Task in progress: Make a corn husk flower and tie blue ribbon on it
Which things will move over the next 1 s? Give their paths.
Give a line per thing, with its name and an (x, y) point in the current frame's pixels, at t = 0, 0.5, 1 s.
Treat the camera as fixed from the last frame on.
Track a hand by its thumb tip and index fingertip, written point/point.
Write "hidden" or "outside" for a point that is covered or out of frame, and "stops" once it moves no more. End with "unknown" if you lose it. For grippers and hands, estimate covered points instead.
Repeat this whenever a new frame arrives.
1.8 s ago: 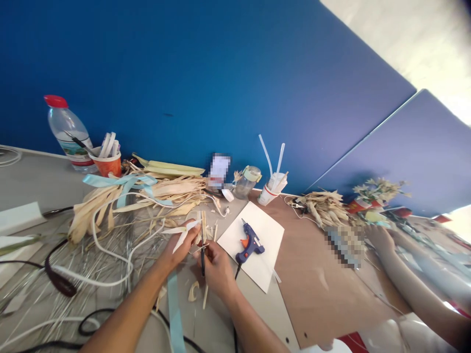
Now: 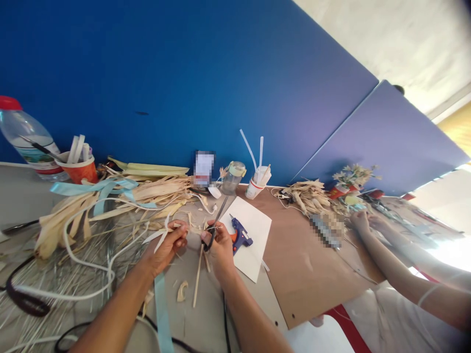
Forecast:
black-handled scissors: (213, 228) (203, 252) (203, 253)
right hand: (203, 233)/(209, 225) (198, 254)/(197, 247) (200, 258)/(200, 256)

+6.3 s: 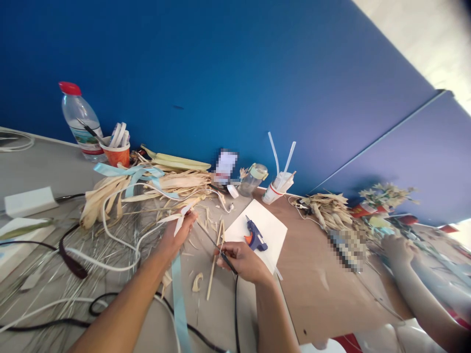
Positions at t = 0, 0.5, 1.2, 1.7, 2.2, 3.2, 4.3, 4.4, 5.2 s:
black-handled scissors: (220, 252) (225, 239) (208, 227) (212, 229) stops
corn husk flower: (180, 217) (172, 213) (182, 220) (199, 226) (211, 219) (214, 221) (204, 223) (203, 222) (201, 217)
small corn husk petal: hidden hidden hidden (225, 221) (233, 221) (228, 223) (227, 222) (226, 221) (213, 229)
left hand: (198, 213)/(194, 218) (194, 208)/(190, 212) (202, 212)/(199, 212) (216, 224)/(212, 221) (220, 231)/(221, 234) (219, 235)/(220, 238) (217, 230)/(213, 236) (217, 227)/(211, 234) (215, 223)/(210, 229)
right hand: (218, 262)/(216, 261) (225, 245)/(222, 236) (214, 227)/(213, 220) (227, 215)/(221, 223) (237, 219)/(232, 223) (228, 220)/(221, 224) (228, 221)/(226, 220) (229, 219)/(225, 217) (212, 229)/(214, 237)

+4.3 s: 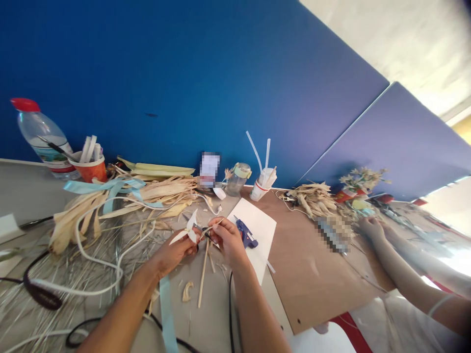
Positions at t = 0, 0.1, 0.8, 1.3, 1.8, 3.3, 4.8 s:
blue hot glue gun: (246, 233) (246, 233) (246, 233) (246, 233) (245, 235) (233, 235) (225, 229)
corn husk flower: (188, 230) (187, 230) (184, 225) (176, 221) (173, 220) (176, 221) (167, 221)
small corn husk petal: (211, 227) (210, 226) (199, 235) hidden hidden hidden hidden
left hand: (202, 236)/(199, 243) (201, 232)/(197, 241) (200, 228)/(196, 236) (193, 225)/(188, 231) (192, 225)/(186, 229) (195, 227)/(190, 233) (187, 221)/(184, 230)
right hand: (212, 225)/(210, 225) (213, 223)/(210, 221) (198, 236)/(201, 243) (219, 227)/(218, 232) (239, 245)/(245, 260) (222, 240)/(233, 257) (219, 242)/(217, 239)

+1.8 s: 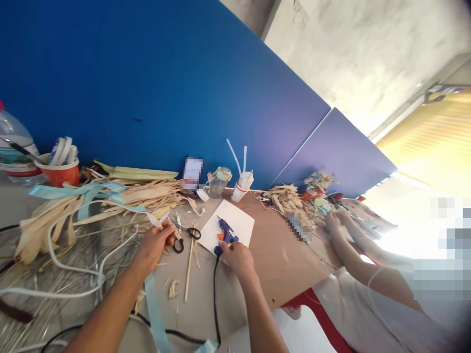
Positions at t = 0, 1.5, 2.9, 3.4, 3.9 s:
blue hot glue gun: (227, 232) (216, 233) (209, 225) (200, 232) (197, 234)
right hand: (222, 242)/(228, 255) (207, 238)/(217, 253) (205, 238)/(202, 236) (197, 240)/(195, 240) (194, 242)/(195, 242)

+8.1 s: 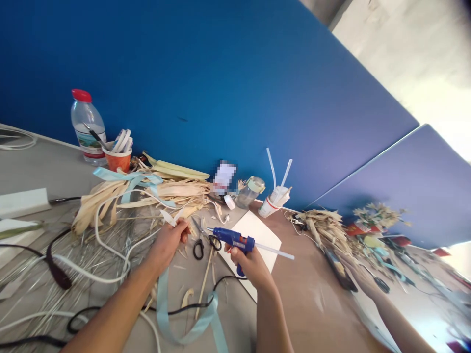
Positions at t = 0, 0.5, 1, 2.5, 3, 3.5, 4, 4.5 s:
blue hot glue gun: (235, 240) (253, 249) (256, 254) (274, 257) stops
corn husk flower: (171, 219) (177, 220) (178, 221) (200, 238) (206, 225) (205, 228) stops
left hand: (192, 220)/(190, 230) (194, 223)/(192, 233) (195, 225)/(193, 234) (210, 242)/(210, 242) (211, 236)/(211, 238) (208, 235)/(210, 237) (209, 237)/(207, 236) (212, 238)/(211, 248)
right hand: (231, 246)/(227, 250) (256, 254)/(255, 251) (258, 254)/(256, 255) (235, 231)/(236, 235) (241, 231)/(242, 236) stops

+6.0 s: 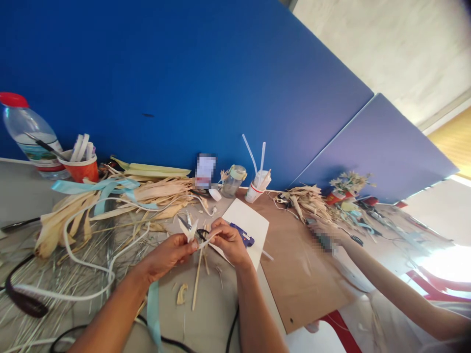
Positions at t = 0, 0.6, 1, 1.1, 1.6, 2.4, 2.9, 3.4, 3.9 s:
corn husk flower: (190, 232) (182, 227) (182, 227) (182, 227) (189, 235) (192, 228) (191, 229) (185, 223) (185, 225)
small corn husk petal: (208, 238) (212, 226) (214, 227) (215, 227) (217, 228) (207, 240) (207, 237) (215, 227) (212, 229)
left hand: (201, 241)/(195, 249) (193, 232)/(190, 241) (194, 231)/(194, 237) (194, 231)/(194, 236) (200, 243)/(197, 252) (201, 239)/(201, 246) (199, 240)/(202, 242) (198, 232)/(193, 241) (201, 235)/(197, 241)
right hand: (210, 239)/(209, 238) (212, 223)/(210, 226) (212, 225)/(212, 225) (217, 222)/(217, 222) (221, 228)/(221, 229) (217, 234)/(215, 235) (216, 234)/(216, 232) (217, 226)/(218, 223) (212, 228)/(214, 227)

